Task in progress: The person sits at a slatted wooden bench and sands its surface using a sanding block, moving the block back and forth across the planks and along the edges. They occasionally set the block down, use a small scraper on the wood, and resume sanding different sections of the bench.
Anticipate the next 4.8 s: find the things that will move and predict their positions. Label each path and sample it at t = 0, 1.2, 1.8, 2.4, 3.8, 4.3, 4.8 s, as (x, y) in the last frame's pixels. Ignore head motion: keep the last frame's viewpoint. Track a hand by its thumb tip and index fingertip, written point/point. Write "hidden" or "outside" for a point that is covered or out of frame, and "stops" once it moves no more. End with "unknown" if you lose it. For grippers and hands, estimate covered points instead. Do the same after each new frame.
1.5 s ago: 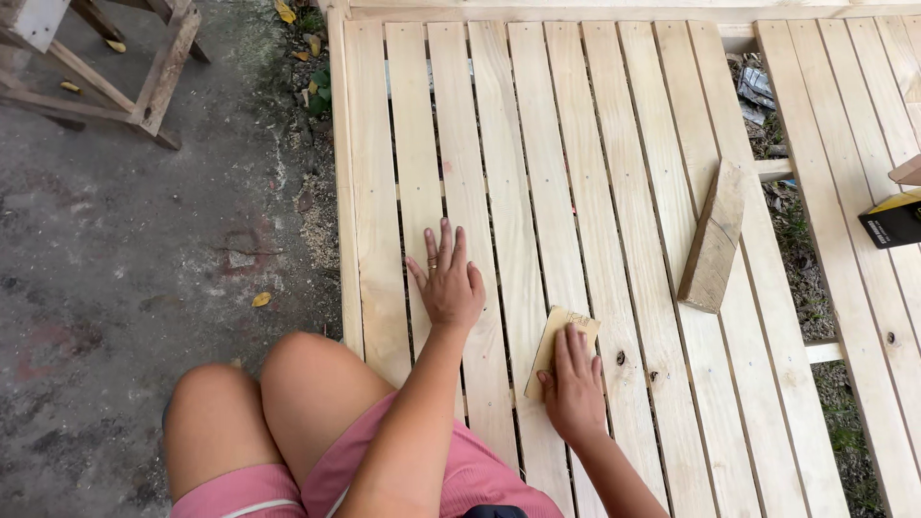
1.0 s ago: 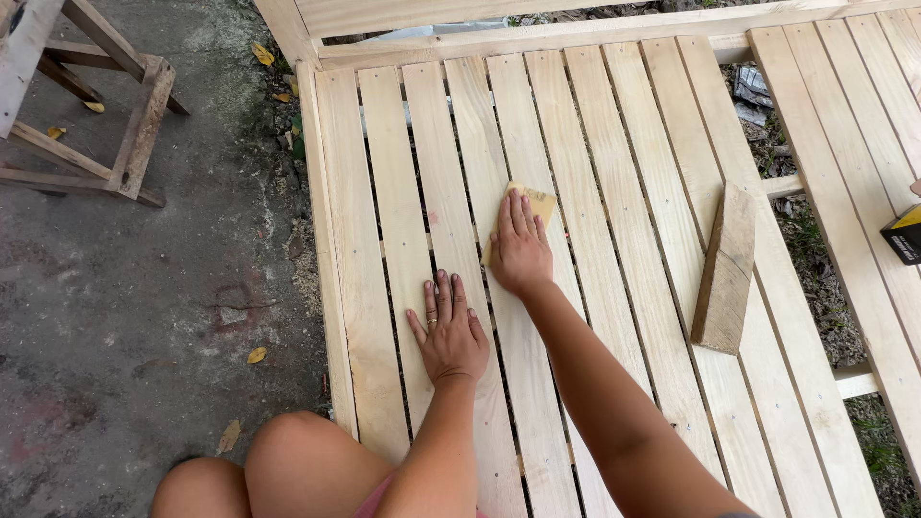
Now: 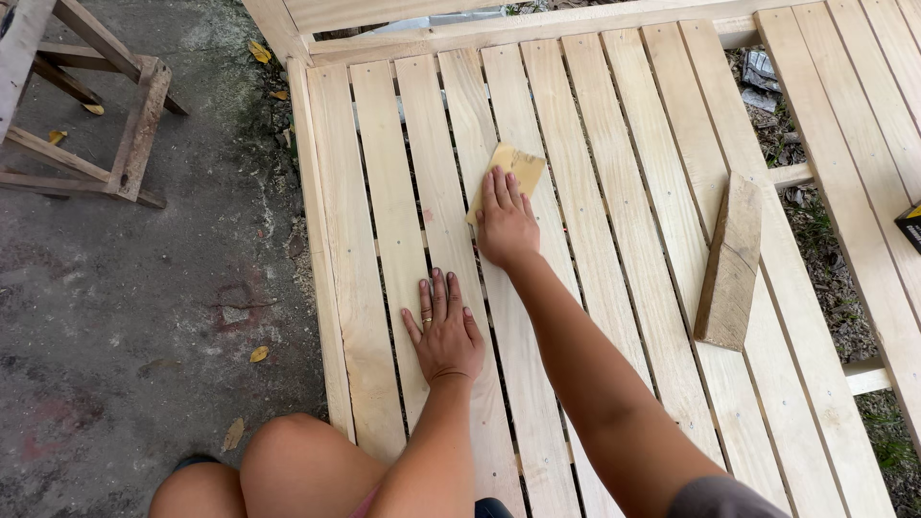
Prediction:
folded sandpaper, tan with a black side: (507, 184) (536, 318) (536, 319) (561, 301) (523, 309) (529, 294) (531, 297)
right hand: (479, 209)/(489, 170) (518, 342)/(559, 304) (498, 367)/(561, 307) (548, 330)/(567, 304) (506, 342)/(508, 346) (511, 332)/(516, 336) (516, 330)/(529, 318)

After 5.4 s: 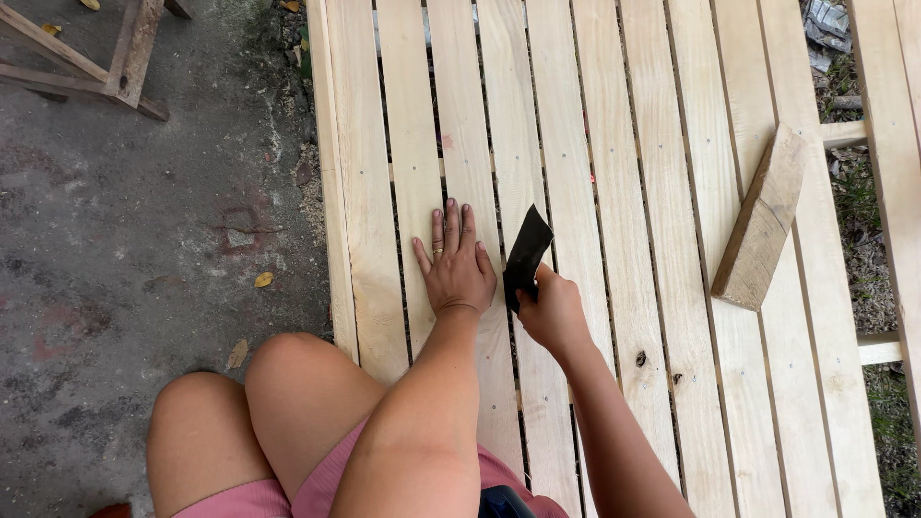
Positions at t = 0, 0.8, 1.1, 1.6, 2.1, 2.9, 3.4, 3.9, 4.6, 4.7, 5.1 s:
folded sandpaper, tan with a black side: (527, 256) (543, 243) (522, 265) (500, 181) (575, 278) (514, 112) (534, 267) (527, 120) (526, 154) (519, 104) (526, 237)
right hand: (520, 293)/(524, 286) (528, 277)/(531, 272) (520, 297)/(524, 290) (502, 206)/(502, 198) (602, 327)/(590, 298) (483, 143)/(512, 98) (506, 304)/(527, 257) (492, 145)/(520, 100) (496, 183)/(520, 138) (485, 131)/(511, 86) (497, 285)/(518, 235)

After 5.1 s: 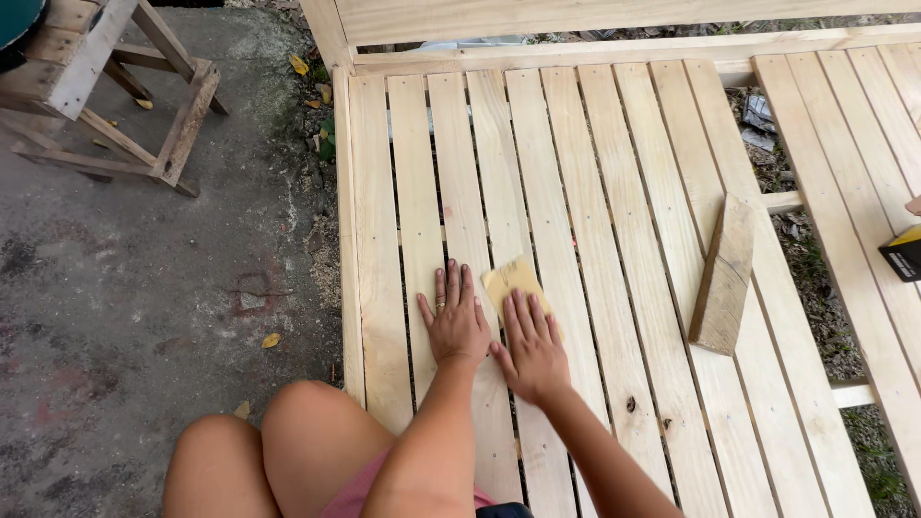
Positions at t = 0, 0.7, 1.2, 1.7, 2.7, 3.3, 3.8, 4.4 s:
folded sandpaper, tan with a black side: (518, 298) (530, 276) (541, 313) (521, 206) (520, 176) (545, 325) (525, 246) (536, 297)
left hand: (474, 302)/(464, 266) (548, 269)/(526, 228) (563, 314)/(549, 271) (541, 207)/(522, 170) (538, 180)/(521, 144) (561, 333)/(551, 289) (540, 253)/(528, 216) (552, 309)/(548, 271)
right hand: (493, 343)/(511, 297) (612, 295)/(627, 268) (601, 298)/(617, 269) stops

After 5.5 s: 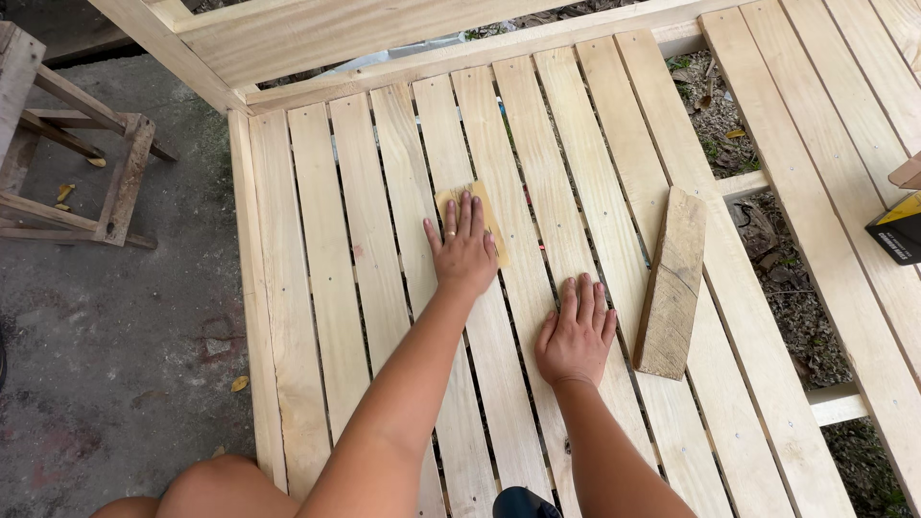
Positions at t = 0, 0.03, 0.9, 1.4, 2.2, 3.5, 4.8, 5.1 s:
folded sandpaper, tan with a black side: (471, 229) (474, 243) (493, 356) (470, 220) (469, 221) (485, 285) (498, 258) (506, 329)
left hand: (488, 234)/(474, 196) (493, 253)/(480, 215) (511, 369)/(506, 324) (488, 229)/(473, 191) (483, 230)/(466, 195) (497, 304)/(486, 261) (512, 280)/(500, 235) (538, 385)/(507, 313)
right hand: (554, 315)/(570, 280) (554, 315)/(570, 280) (555, 316)/(572, 279) (555, 316)/(573, 280) (557, 314)/(574, 277) (558, 316)/(575, 280) (557, 311)/(574, 276) (562, 295)/(572, 261)

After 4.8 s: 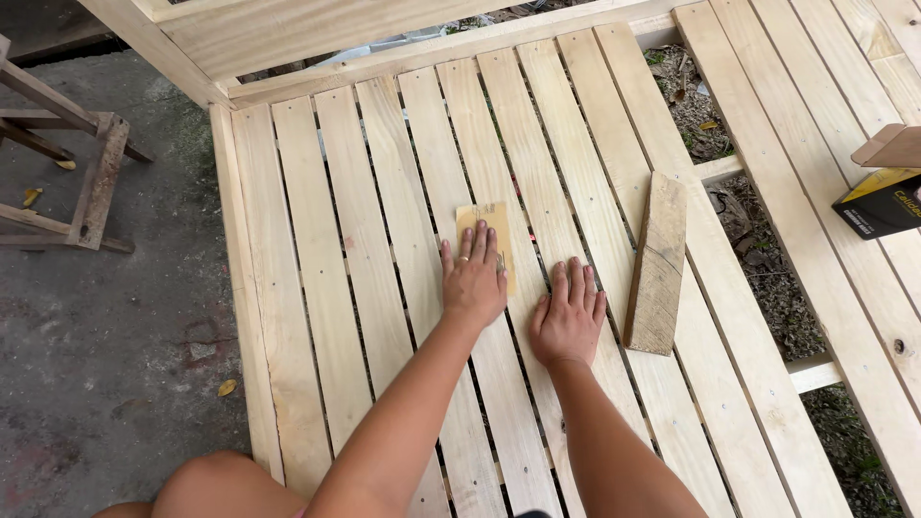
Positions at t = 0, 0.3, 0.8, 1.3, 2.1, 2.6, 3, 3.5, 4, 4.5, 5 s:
folded sandpaper, tan with a black side: (486, 250) (497, 320) (495, 272) (486, 307) (495, 284) (499, 279) (500, 274) (509, 280) (503, 285) (540, 303) (549, 343)
left hand: (501, 272)/(488, 228) (530, 373)/(497, 305) (498, 296)/(494, 275) (484, 341)/(472, 312) (487, 313)/(492, 289) (488, 311)/(474, 269) (490, 306)/(473, 276) (507, 311)/(493, 301) (506, 301)/(473, 282) (495, 319)/(479, 276) (494, 323)/(485, 283)
right hand: (546, 300)/(561, 266) (550, 284)/(558, 251) (564, 326)/(565, 290) (563, 333)/(563, 296) (557, 333)/(559, 296) (558, 334)/(560, 297) (558, 334)/(560, 297) (556, 331)/(558, 296) (510, 330)/(523, 286) (545, 321)/(544, 322) (544, 362)/(540, 354)

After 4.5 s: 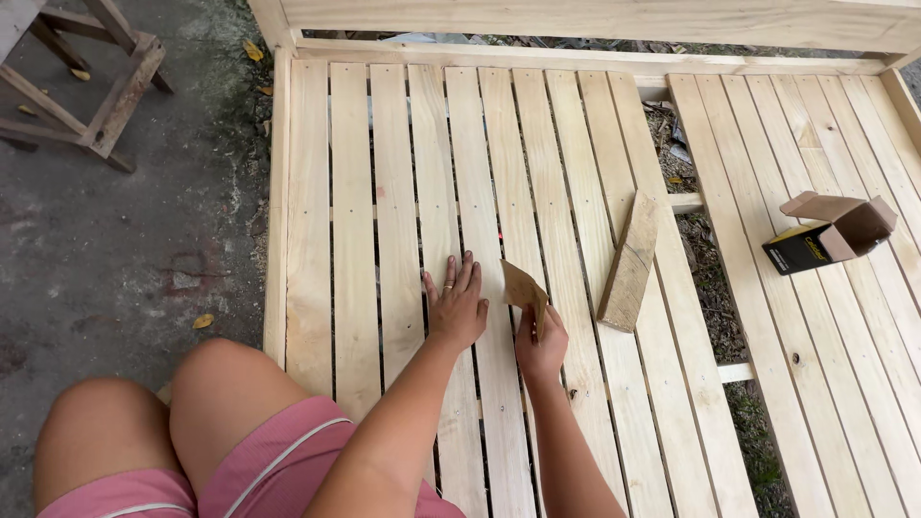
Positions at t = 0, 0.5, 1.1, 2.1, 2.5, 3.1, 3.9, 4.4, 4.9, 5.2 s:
folded sandpaper, tan with a black side: (525, 292) (528, 327) (519, 262) (526, 269) (532, 297) (541, 328) (538, 310) (533, 310) (530, 285) (526, 296)
right hand: (527, 308)/(525, 311) (521, 343)/(519, 336) (516, 271)/(517, 283) (521, 281)/(523, 287) (525, 310)/(531, 317) (533, 331)/(543, 329) (521, 311)/(552, 286) (525, 325)/(540, 292) (523, 310)/(540, 271) (522, 326)/(539, 278)

